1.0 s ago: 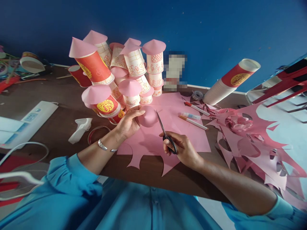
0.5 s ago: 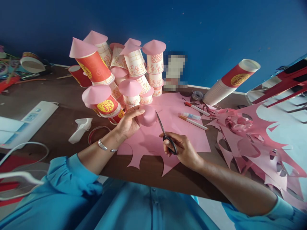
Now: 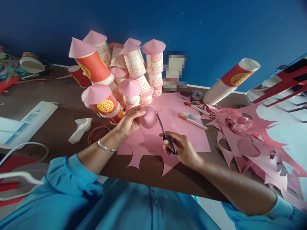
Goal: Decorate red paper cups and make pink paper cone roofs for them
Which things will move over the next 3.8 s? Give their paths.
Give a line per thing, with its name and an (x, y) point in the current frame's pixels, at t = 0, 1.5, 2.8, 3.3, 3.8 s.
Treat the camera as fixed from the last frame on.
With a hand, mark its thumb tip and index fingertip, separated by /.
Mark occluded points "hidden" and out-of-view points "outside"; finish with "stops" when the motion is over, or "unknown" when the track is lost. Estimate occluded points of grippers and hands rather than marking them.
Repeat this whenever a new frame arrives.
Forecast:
black-handled scissors: (165, 135) (165, 135) (173, 126) (219, 134) (201, 140)
right hand: (162, 140)/(159, 138) (161, 140)/(159, 139) (172, 128)/(169, 128) (221, 132)/(212, 133) (206, 147)/(204, 136)

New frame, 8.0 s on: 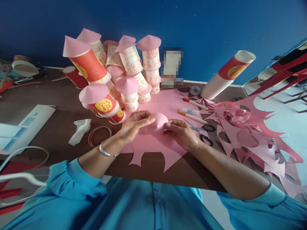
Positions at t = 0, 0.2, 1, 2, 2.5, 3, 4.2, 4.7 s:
pink paper cone: (158, 123) (158, 126) (158, 122) (128, 134) (118, 134) (119, 131) stops
left hand: (156, 118)/(152, 122) (157, 121)/(150, 125) (154, 115)/(150, 120) (124, 130)/(123, 131) (114, 131)/(112, 131) (110, 130)/(110, 132) (117, 128)/(107, 137) (162, 132)/(164, 123)
right hand: (165, 124)/(163, 127) (164, 125)/(163, 127) (168, 121)/(166, 124) (161, 131)/(155, 128) (160, 132)/(155, 127) (160, 132)/(154, 128) (174, 123)/(170, 120) (190, 102)/(187, 100)

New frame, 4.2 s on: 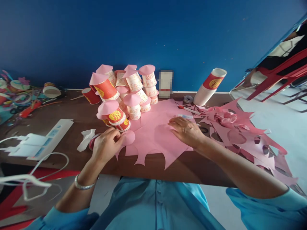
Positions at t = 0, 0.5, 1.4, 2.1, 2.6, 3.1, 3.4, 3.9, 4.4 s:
red paper cup with gold emblem: (214, 79) (214, 79) (214, 79) (214, 79) (214, 79) (212, 81) (214, 78) (212, 78) (196, 74)
left hand: (125, 133)/(117, 141) (162, 135)/(163, 128) (162, 142)/(168, 129) (162, 144)/(169, 131) (165, 134)/(171, 128) (197, 98)/(192, 87) (218, 86)/(209, 69) (217, 80)/(214, 70) (204, 72)/(193, 67)
right hand: (171, 127)/(168, 125) (184, 109)/(182, 107) (181, 116)/(178, 109) (188, 109)/(186, 106) (201, 102)/(214, 90) (201, 91)/(219, 77) (201, 90)/(212, 79) (210, 90)/(209, 81) (215, 89)/(214, 86)

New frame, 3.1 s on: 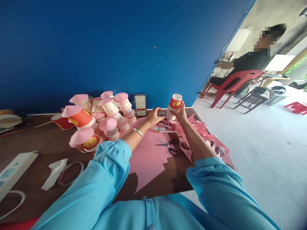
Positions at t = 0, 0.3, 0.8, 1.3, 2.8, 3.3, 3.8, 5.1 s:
red paper cup with gold emblem: (176, 102) (176, 101) (175, 101) (157, 105) (136, 138) (136, 136) hidden (144, 131)
white marker with orange end: (166, 132) (166, 132) (166, 132) (166, 132) (166, 132) (166, 132) (161, 134) (153, 145)
orange marker cap: (156, 131) (156, 131) (156, 131) (156, 131) (156, 131) (156, 131) (154, 128) (140, 142)
left hand: (166, 117)/(162, 108) (179, 107)/(172, 94) (178, 102)/(175, 95) (161, 104)/(155, 98) (135, 135)/(137, 134) (130, 131)/(138, 131) unknown
right hand: (169, 110)/(181, 99) (169, 110)/(176, 100) (175, 110)/(174, 102) (178, 109)/(178, 106) (166, 132)/(163, 132) (166, 134)/(164, 133) (159, 134)/(157, 130) (151, 142)/(147, 141)

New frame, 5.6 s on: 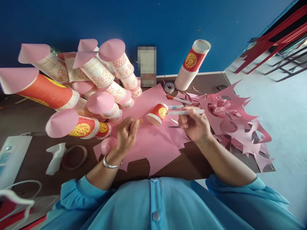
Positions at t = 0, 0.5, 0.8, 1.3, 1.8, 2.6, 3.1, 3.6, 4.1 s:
red paper cup with gold emblem: (157, 114) (161, 116) (165, 114) (163, 115) (149, 119) (142, 117) stops
white marker with orange end: (186, 112) (176, 110) (181, 111) (181, 116) (169, 119) (171, 112) (183, 123) (181, 128) (168, 144)
orange marker cap: (140, 121) (155, 129) (154, 128) hidden hidden hidden (165, 119) stops
left hand: (140, 121)/(138, 131) (156, 131)/(157, 130) (155, 130)/(156, 128) (157, 131)/(155, 119) (142, 127)/(148, 113) (136, 119)/(143, 108) (138, 120)/(145, 114) (134, 115)/(148, 115) (139, 117)/(148, 113)
right hand: (188, 111)/(180, 112) (163, 125)/(165, 115) (174, 116)/(172, 113) (170, 118)/(175, 115) (165, 125)/(162, 122) (171, 118)/(166, 117) (175, 120)/(174, 120) (168, 126)/(168, 123) (156, 138)/(153, 137)

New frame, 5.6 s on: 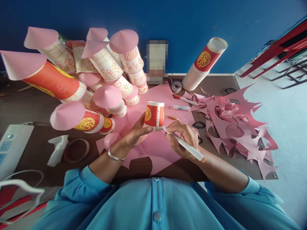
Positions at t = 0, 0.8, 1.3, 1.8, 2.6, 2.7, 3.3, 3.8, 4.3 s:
left hand: (154, 128)/(156, 112) (156, 128)/(160, 118) (157, 129)/(159, 113) (157, 130)/(158, 114) (158, 130)/(159, 116) stops

